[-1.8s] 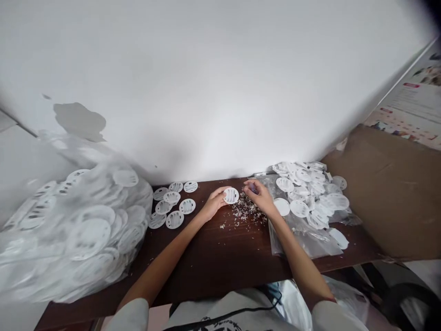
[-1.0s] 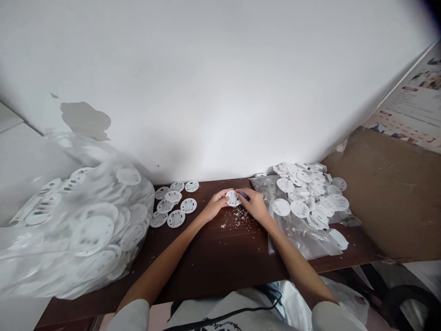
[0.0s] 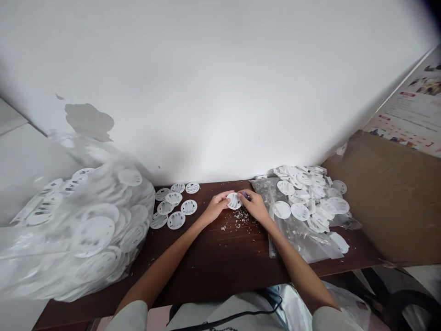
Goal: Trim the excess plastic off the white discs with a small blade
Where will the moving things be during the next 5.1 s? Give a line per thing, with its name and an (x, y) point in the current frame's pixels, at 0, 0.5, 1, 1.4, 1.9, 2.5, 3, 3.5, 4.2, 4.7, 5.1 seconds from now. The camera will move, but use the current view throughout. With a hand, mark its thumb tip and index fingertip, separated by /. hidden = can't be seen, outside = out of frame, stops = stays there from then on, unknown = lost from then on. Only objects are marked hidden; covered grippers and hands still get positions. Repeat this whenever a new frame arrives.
white slotted plastic disc: (234, 200) (235, 194) (232, 194) (236, 192) (230, 198) (227, 193) (227, 195) (219, 190) (219, 190) (223, 185) (227, 188)
small purple-handled blade: (246, 195) (246, 193) (243, 194) (249, 193) (244, 197) (242, 200) (251, 194) (260, 189) (262, 196) (223, 229) (219, 237)
left hand: (232, 199)/(234, 192) (235, 195)/(236, 195) (233, 198)/(232, 196) (225, 188)/(235, 195) (233, 195)/(232, 191) (232, 194)/(228, 187) (231, 195)/(231, 188) (227, 193)/(221, 186) (225, 190)/(220, 183) (223, 181)/(222, 179) (231, 187)/(226, 181)
right hand: (239, 194)/(237, 195) (239, 196)/(239, 192) (236, 197)/(236, 195) (241, 193)/(245, 193) (240, 199)/(238, 195) (239, 199)/(235, 196) (237, 201)/(234, 198) (262, 180)/(256, 185) (256, 199)/(260, 203) (225, 229)/(224, 229) (220, 239)/(218, 235)

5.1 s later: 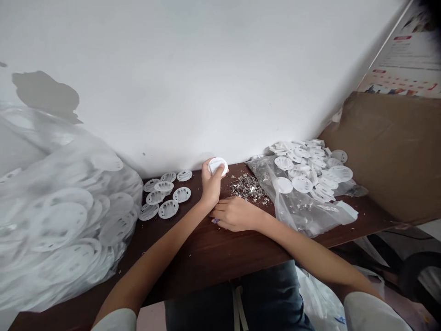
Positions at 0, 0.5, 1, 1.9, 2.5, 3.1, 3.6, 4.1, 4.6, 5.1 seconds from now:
white slotted plastic disc: (218, 166) (217, 168) (206, 173) (211, 173) (206, 168) (209, 172) (211, 173) (221, 180) (228, 189) (227, 189)
small purple-handled blade: (214, 221) (239, 176) (251, 168) (223, 215) (253, 170) (238, 182) (242, 180) (239, 178) (239, 180) (237, 181)
left hand: (223, 165)/(216, 160) (223, 168)/(217, 160) (210, 170)/(205, 167) (209, 167)/(206, 167) (212, 168)/(206, 164) (217, 175)/(213, 167) (219, 178)/(214, 171) (228, 190)/(220, 178) (233, 202)/(226, 173) (232, 199)/(224, 167)
right hand: (216, 222)/(214, 219) (239, 177)/(234, 175) (253, 169)/(252, 175) (216, 223)/(224, 212) (250, 171)/(249, 169) (241, 182)/(235, 181) (239, 182)/(236, 183) (237, 179)/(235, 179) (233, 181)/(230, 180) (232, 182)/(227, 182)

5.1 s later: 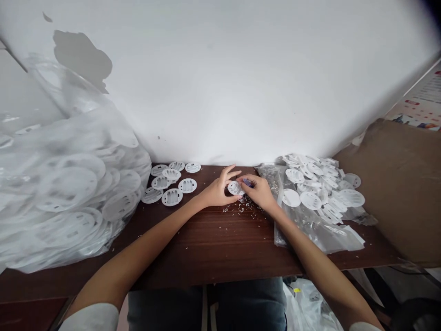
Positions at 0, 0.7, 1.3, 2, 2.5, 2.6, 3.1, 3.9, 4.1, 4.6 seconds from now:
white slotted plastic disc: (236, 188) (236, 185) (238, 187) (235, 181) (231, 173) (231, 174) (230, 175) (225, 171) (217, 169) (218, 172)
small purple-handled blade: (247, 182) (248, 179) (249, 180) (248, 183) (241, 184) (241, 185) (241, 186) (239, 186) (226, 214) (223, 215)
left hand: (240, 198)/(237, 165) (238, 197)/(233, 162) (234, 186)/(237, 182) (235, 185)/(237, 178) (234, 179)/(231, 170) (235, 179)/(231, 171) (235, 181)/(230, 174) (229, 173)/(224, 168) (220, 168)/(216, 167) (222, 170)/(219, 170)
right hand: (241, 182)/(237, 181) (244, 178)/(241, 177) (241, 181)/(243, 185) (248, 174)/(243, 183) (240, 185)/(238, 183) (240, 185)/(238, 184) (239, 186)/(239, 185) (237, 187)/(239, 187) (224, 204)/(223, 202) (223, 205)/(217, 204)

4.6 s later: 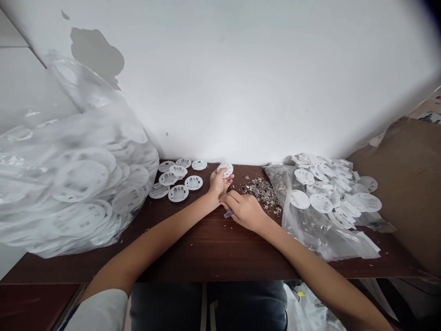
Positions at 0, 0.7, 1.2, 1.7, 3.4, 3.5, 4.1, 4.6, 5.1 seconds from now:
white slotted plastic disc: (225, 169) (225, 170) (233, 164) (247, 178) hidden (189, 166) stops
small purple-handled blade: (228, 213) (227, 215) (258, 185) (258, 185) (297, 164) (295, 166) (278, 179) (259, 184) (261, 181)
white slotted plastic disc: hidden hidden hidden hidden hidden (302, 170) (260, 167) (231, 176) (237, 181)
left hand: (228, 168)/(225, 167) (228, 167)/(225, 168) (239, 171)/(232, 162) (242, 184)/(242, 176) unknown
right hand: (229, 203)/(223, 202) (226, 205)/(224, 201) (251, 177)/(252, 185) (253, 174)/(251, 177) (294, 166)/(295, 163) (299, 172)/(303, 169) (269, 178)/(264, 174) (256, 182)/(251, 179) (258, 181)/(254, 180)

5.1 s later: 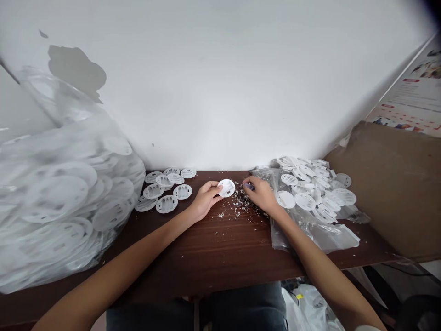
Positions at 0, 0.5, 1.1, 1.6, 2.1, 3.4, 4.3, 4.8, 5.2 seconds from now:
small purple-handled blade: (249, 186) (248, 186) (246, 189) (245, 188) (244, 189) (241, 191) (245, 192) (238, 193) (236, 194)
left hand: (223, 186)/(221, 186) (224, 187)/(224, 185) (226, 190)/(226, 185) (228, 193)/(228, 187) (229, 193)/(229, 188) (228, 194)/(228, 191) (219, 182)/(227, 187) (226, 191)/(226, 183) (226, 192)/(224, 184)
right hand: (247, 186)/(242, 185) (247, 187)/(241, 183) (237, 188)/(235, 188) (239, 187)/(235, 182) (235, 190)/(233, 188) (231, 194)/(233, 192) (235, 193)/(235, 191) stops

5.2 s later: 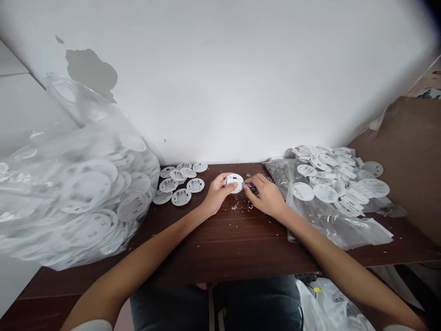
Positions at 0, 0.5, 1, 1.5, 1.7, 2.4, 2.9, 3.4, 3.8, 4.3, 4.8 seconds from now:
small purple-handled blade: (248, 186) (246, 188) (258, 182) (267, 176) (264, 179) (264, 176) (266, 171) (258, 177) (254, 180) (253, 182) (252, 184)
white slotted plastic disc: (234, 183) (233, 185) (231, 183) (219, 179) (219, 179) (228, 181) (237, 187) (249, 194) stops
left hand: (237, 184)/(235, 176) (238, 185)/(235, 179) (236, 186)/(235, 180) (223, 175)/(216, 173) (226, 176)/(217, 172) (236, 184)/(232, 177) (241, 190)/(245, 185) (242, 199)/(246, 195) (241, 198)/(243, 194) (241, 198)/(243, 194) (243, 199)/(245, 191)
right hand: (247, 187)/(245, 185) (245, 188)/(244, 187) (243, 189)/(240, 193) (265, 177)/(263, 177) (260, 180)/(258, 180) (259, 177)/(260, 179) (258, 175)/(259, 173) (251, 182)/(253, 182) (248, 187)/(248, 188) (248, 187)/(247, 188) (248, 189)/(252, 194)

